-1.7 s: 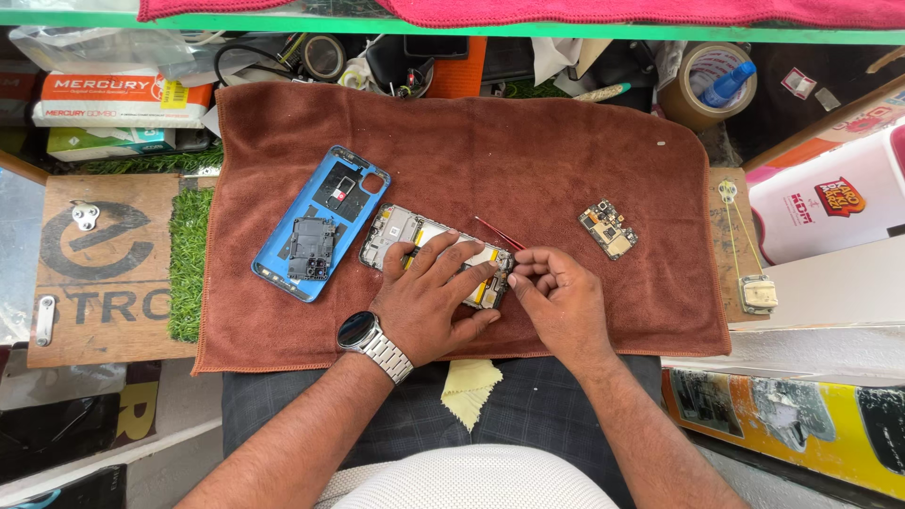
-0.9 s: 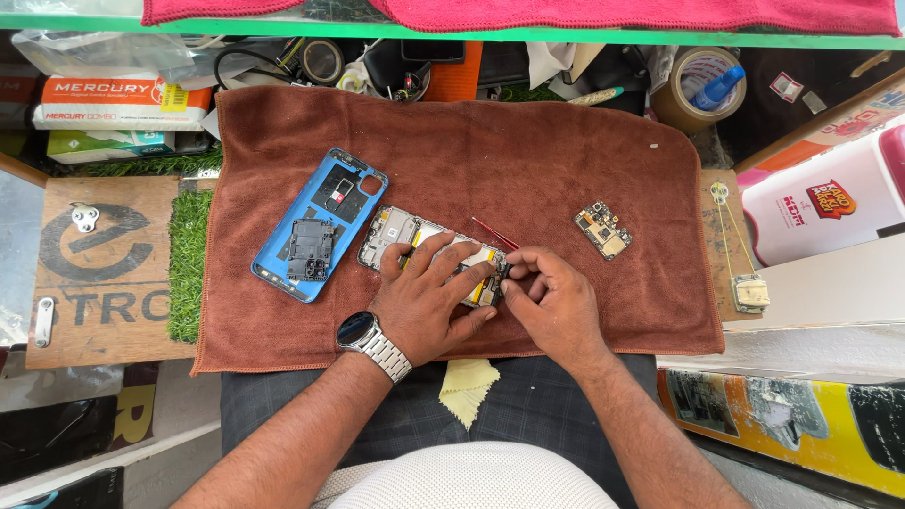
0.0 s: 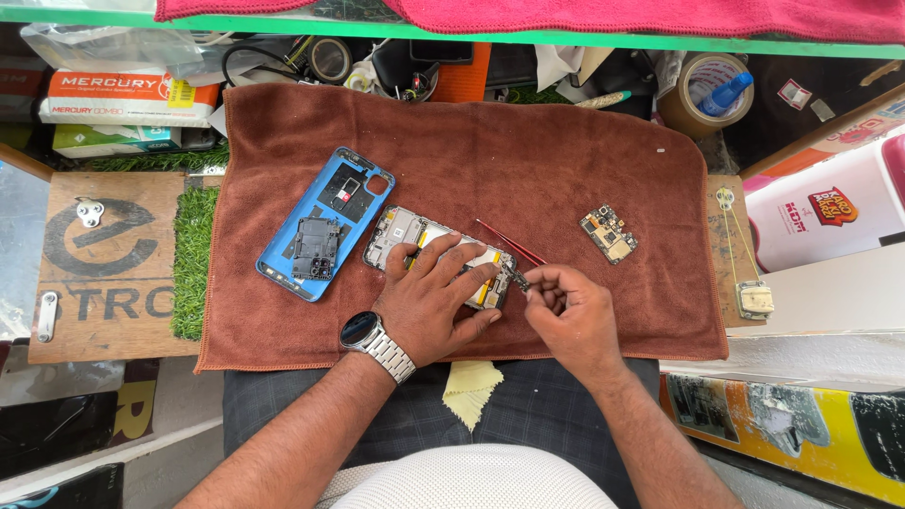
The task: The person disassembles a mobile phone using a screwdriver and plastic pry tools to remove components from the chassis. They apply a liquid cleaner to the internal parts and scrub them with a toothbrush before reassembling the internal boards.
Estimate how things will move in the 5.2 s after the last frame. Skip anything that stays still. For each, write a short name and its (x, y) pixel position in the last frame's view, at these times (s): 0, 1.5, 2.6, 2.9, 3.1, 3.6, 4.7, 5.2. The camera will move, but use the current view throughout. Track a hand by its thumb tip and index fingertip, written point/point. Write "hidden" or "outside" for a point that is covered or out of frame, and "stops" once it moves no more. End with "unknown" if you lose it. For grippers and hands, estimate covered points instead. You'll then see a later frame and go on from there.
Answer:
small black charging board: (518, 279) (498, 273) (497, 273) (494, 272) (495, 272) (497, 270) (488, 282) (488, 282)
left hand: (497, 317)/(493, 269) (496, 317)/(486, 289) (494, 316)/(489, 286) (495, 315)/(486, 291) (495, 315)/(486, 291) (496, 314)/(487, 290) (301, 236)/(295, 234) (320, 238)/(306, 241)
right hand: (531, 297)/(525, 281) (522, 284)/(508, 268) (520, 298)/(502, 274) (516, 297)/(498, 265) (518, 296)/(501, 269) (520, 299)/(505, 272) (520, 254)/(535, 254) (641, 138)/(641, 141)

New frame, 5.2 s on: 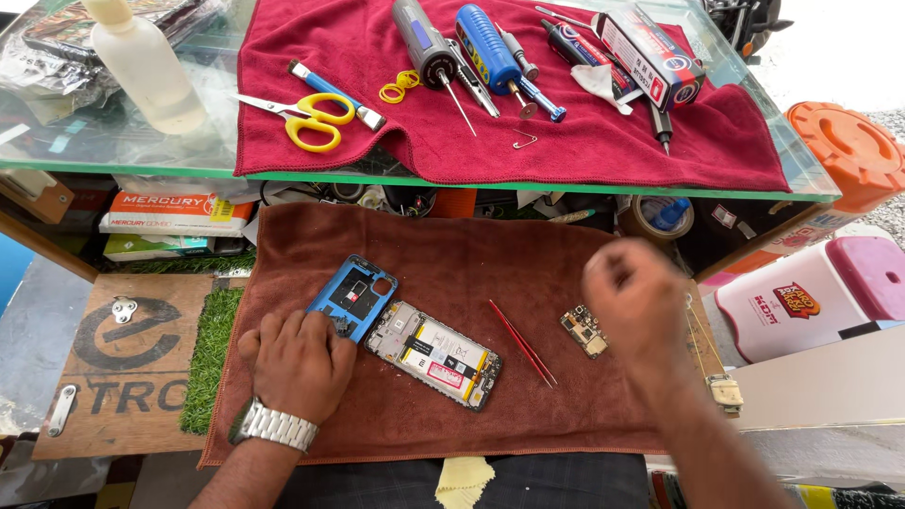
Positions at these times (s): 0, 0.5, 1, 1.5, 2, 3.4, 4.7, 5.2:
grey pen screwdriver: (658, 113) (698, 128) (597, 364) (578, 350) (577, 352) (590, 339) stops
left hand: (336, 338)/(323, 341) (408, 371)/(401, 360) (451, 381)/(448, 375) (484, 376)/(477, 373) (481, 380)/(477, 376) (493, 395)/(489, 378) stops
right hand: (598, 260)/(599, 261) (686, 114)/(706, 101) (590, 384)/(587, 360) (544, 361)/(552, 345) (540, 362)/(548, 345) (551, 341)/(559, 333) stops

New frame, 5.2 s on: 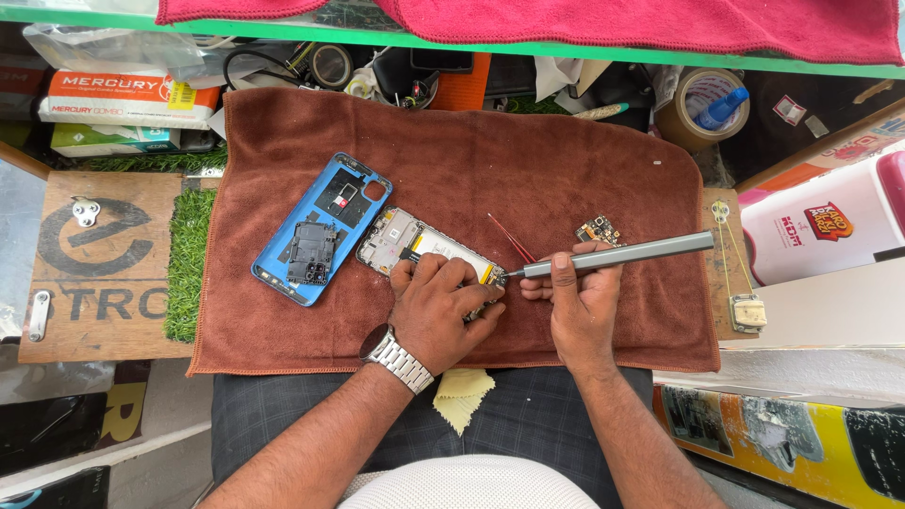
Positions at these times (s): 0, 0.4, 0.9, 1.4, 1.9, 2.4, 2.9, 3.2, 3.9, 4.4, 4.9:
grey pen screwdriver: (612, 256) (614, 257) (609, 256) (584, 257) (545, 256) (539, 233) (531, 241) (530, 251) (528, 260) stops
right hand: (563, 256)/(574, 250) (565, 257)/(576, 251) (564, 255)/(575, 251) (523, 269)/(538, 258) (508, 269)/(527, 244) (544, 264)/(542, 219) (528, 270)/(535, 231) (527, 274)/(529, 250) stops

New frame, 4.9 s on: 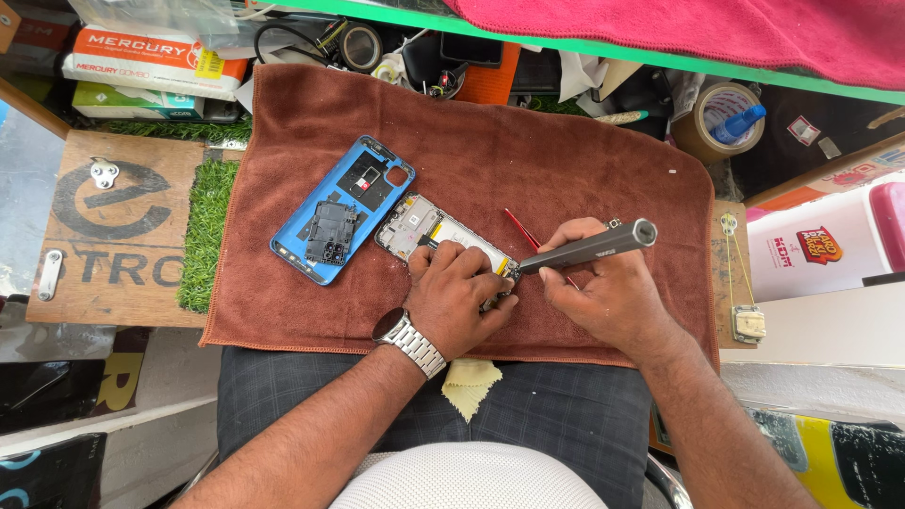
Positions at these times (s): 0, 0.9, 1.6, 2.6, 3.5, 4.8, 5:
opened phone chassis with battery: (447, 253) (446, 255) (444, 255) (440, 256) (451, 226) stops
red tweezers: (526, 233) (526, 233) (526, 233) (540, 237) (545, 324) (524, 344) (524, 344)
left hand: (513, 305)/(503, 289) (509, 307)/(487, 302) (511, 308)/(488, 302) (491, 313)/(489, 267) (456, 299)/(466, 241) (454, 299)/(465, 248) (455, 299)/(463, 249)
right hand: (546, 273)/(551, 244) (511, 275)/(522, 264) (509, 278)/(523, 270) (544, 280)/(548, 280) (502, 309)/(516, 304) (490, 319)/(504, 318) (490, 320)/(503, 319)

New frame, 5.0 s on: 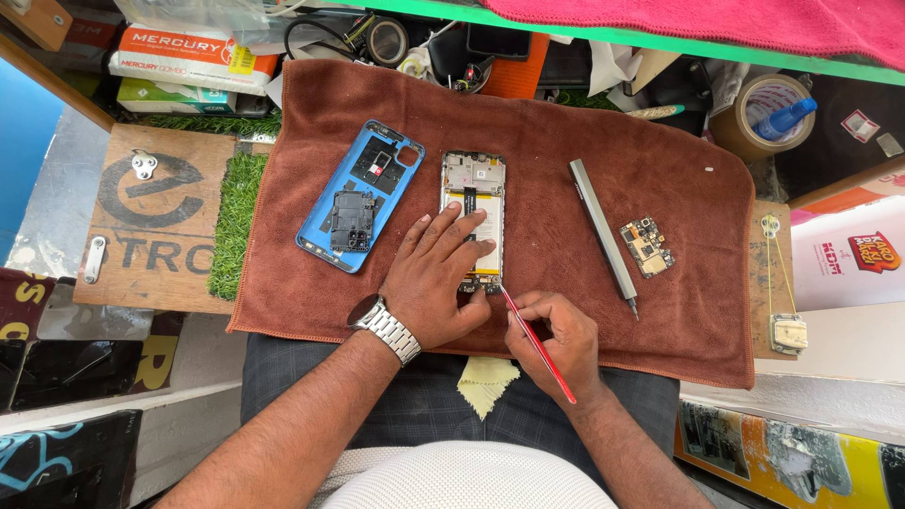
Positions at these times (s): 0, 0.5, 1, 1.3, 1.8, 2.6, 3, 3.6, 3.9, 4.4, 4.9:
red tweezers: (539, 344) (537, 345) (536, 346) (532, 350) (516, 351) (521, 351) (536, 345) (529, 346) (525, 346) (539, 345) (539, 344)
left hand: (475, 295)/(485, 245) (473, 296)/(484, 247) (474, 295)/(486, 245) (476, 296)/(486, 247) (477, 295)/(486, 246) (487, 283)/(486, 249) stops
right hand: (510, 318)/(524, 317) (510, 319)/(522, 316) (511, 318)/(523, 315) (507, 320)/(517, 316) (498, 327)/(503, 317) (502, 326)/(508, 319) (506, 318)/(519, 323) (502, 319)/(514, 324) (502, 319)/(511, 326) (512, 315)/(519, 312) (510, 317)/(518, 313)

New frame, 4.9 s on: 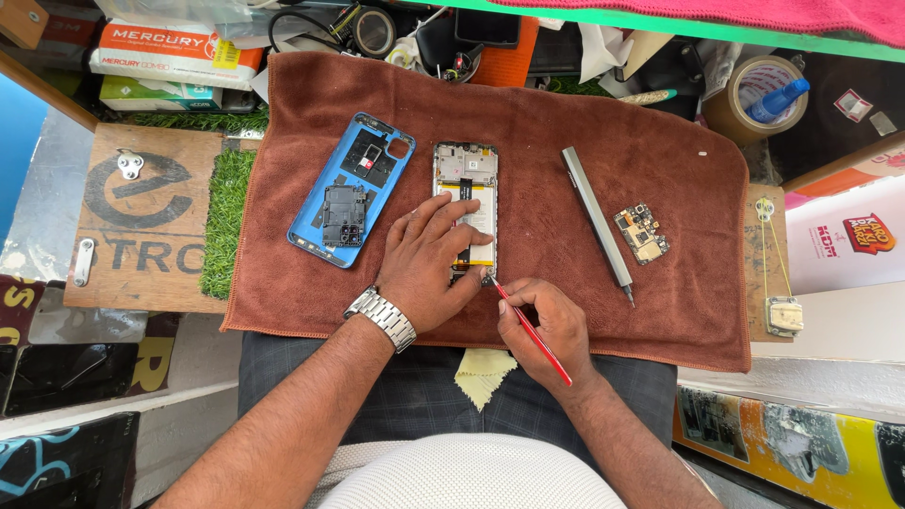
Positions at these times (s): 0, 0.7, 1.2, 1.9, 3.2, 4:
opened phone chassis with battery: (464, 215) (464, 215) (464, 215) (464, 215) (467, 210) (471, 249)
red tweezers: (533, 332) (532, 332) (524, 337) (531, 330) (549, 325) (585, 301)
left hand: (482, 273)/(482, 244) (483, 275)/(482, 244) (482, 274)/(482, 244) (481, 273)/(481, 243) (485, 264)/(484, 237) (446, 293)/(485, 212)
right hand: (503, 306)/(511, 302) (503, 306)/(511, 302) (501, 307)/(507, 305) (503, 302)/(511, 297) (517, 295)/(527, 293) (563, 265)/(564, 254)

